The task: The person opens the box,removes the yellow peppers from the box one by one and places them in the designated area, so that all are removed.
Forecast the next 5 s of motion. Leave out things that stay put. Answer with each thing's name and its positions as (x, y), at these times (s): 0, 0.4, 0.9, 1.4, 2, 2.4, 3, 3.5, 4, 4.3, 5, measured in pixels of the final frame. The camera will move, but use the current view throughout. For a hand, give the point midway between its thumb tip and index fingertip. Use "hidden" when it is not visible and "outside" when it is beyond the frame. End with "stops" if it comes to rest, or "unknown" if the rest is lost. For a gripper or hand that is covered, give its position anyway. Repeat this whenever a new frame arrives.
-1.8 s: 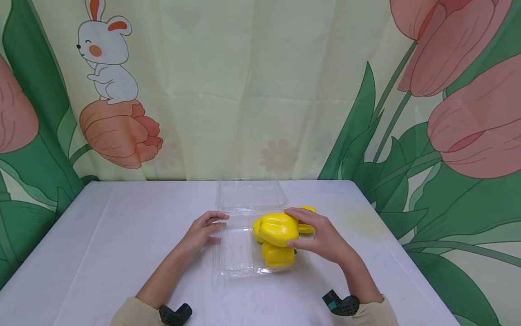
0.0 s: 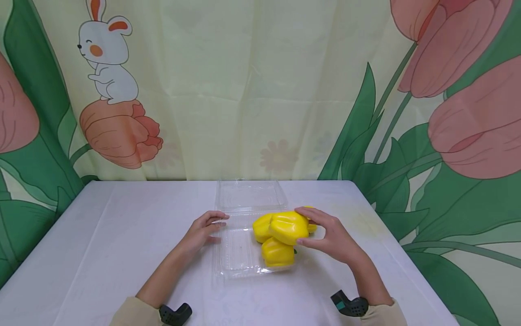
yellow bell pepper: (289, 228) (292, 227) (294, 227) (296, 227) (298, 227) (300, 227) (304, 227) (306, 226) (309, 227) (310, 228) (314, 230)
right hand: (298, 226) (300, 226) (303, 227) (305, 227) (307, 227) (310, 226) (314, 225) (316, 225) (319, 225) (321, 226) (324, 229)

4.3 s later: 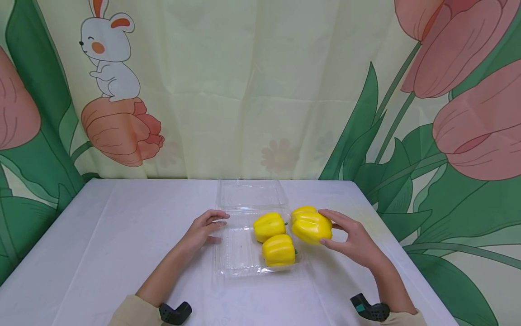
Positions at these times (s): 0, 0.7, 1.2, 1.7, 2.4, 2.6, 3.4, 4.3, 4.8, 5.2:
yellow bell pepper: (312, 228) (316, 230) (319, 232) (321, 234) (321, 237) (321, 238) (315, 244) stops
right hand: (322, 227) (326, 229) (329, 231) (330, 233) (330, 237) (330, 238) (323, 243) (321, 238) (320, 235) (318, 234)

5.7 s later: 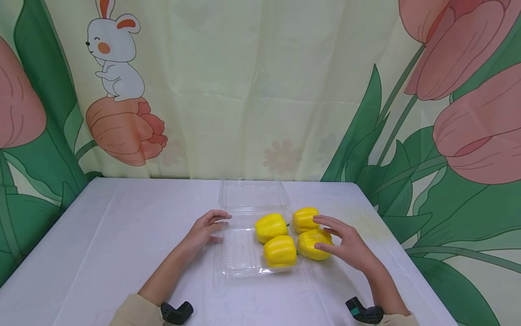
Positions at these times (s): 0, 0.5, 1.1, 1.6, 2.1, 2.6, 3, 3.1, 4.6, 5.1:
right hand: (317, 233) (311, 233) (300, 237) (296, 239) (290, 243) (290, 248) stops

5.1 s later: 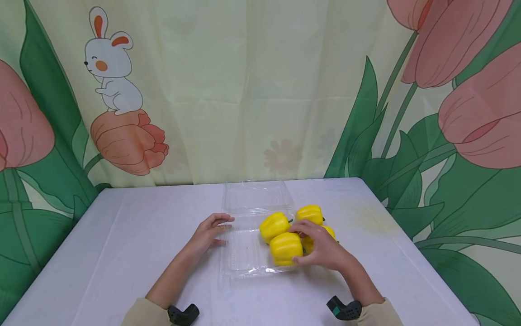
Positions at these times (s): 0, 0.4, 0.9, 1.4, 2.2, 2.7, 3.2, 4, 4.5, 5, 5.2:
yellow bell pepper: (286, 249) (286, 247) (286, 245) (286, 243) (292, 233) (294, 230) (300, 227) (305, 223) (308, 221) stops
right hand: (292, 247) (293, 245) (293, 242) (295, 239) (299, 231) (302, 229) (308, 225) (314, 221) (317, 219) (320, 217) (321, 217)

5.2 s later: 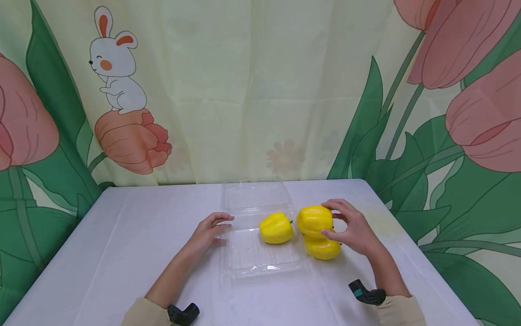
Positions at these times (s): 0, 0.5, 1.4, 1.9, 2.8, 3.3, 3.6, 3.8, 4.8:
yellow bell pepper: (315, 221) (316, 221) (321, 215) (322, 214) (329, 211) (331, 210) (333, 210) (335, 209) (341, 210)
right hand: (325, 219) (326, 218) (330, 212) (333, 211) (340, 209) (342, 208) (344, 208) (345, 207) (351, 208)

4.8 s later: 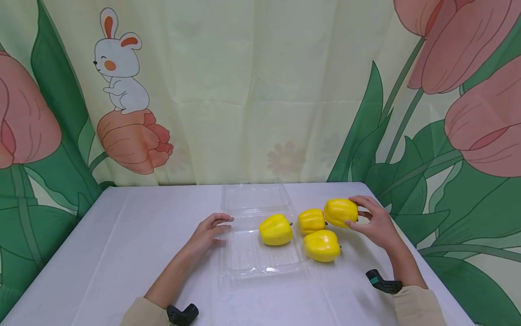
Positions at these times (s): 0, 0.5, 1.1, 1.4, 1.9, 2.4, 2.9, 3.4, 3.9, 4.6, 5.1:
right hand: (351, 211) (352, 212) (353, 214) (352, 216) (347, 217) (346, 215) (346, 214) (347, 213) (350, 210) (343, 208) (335, 207)

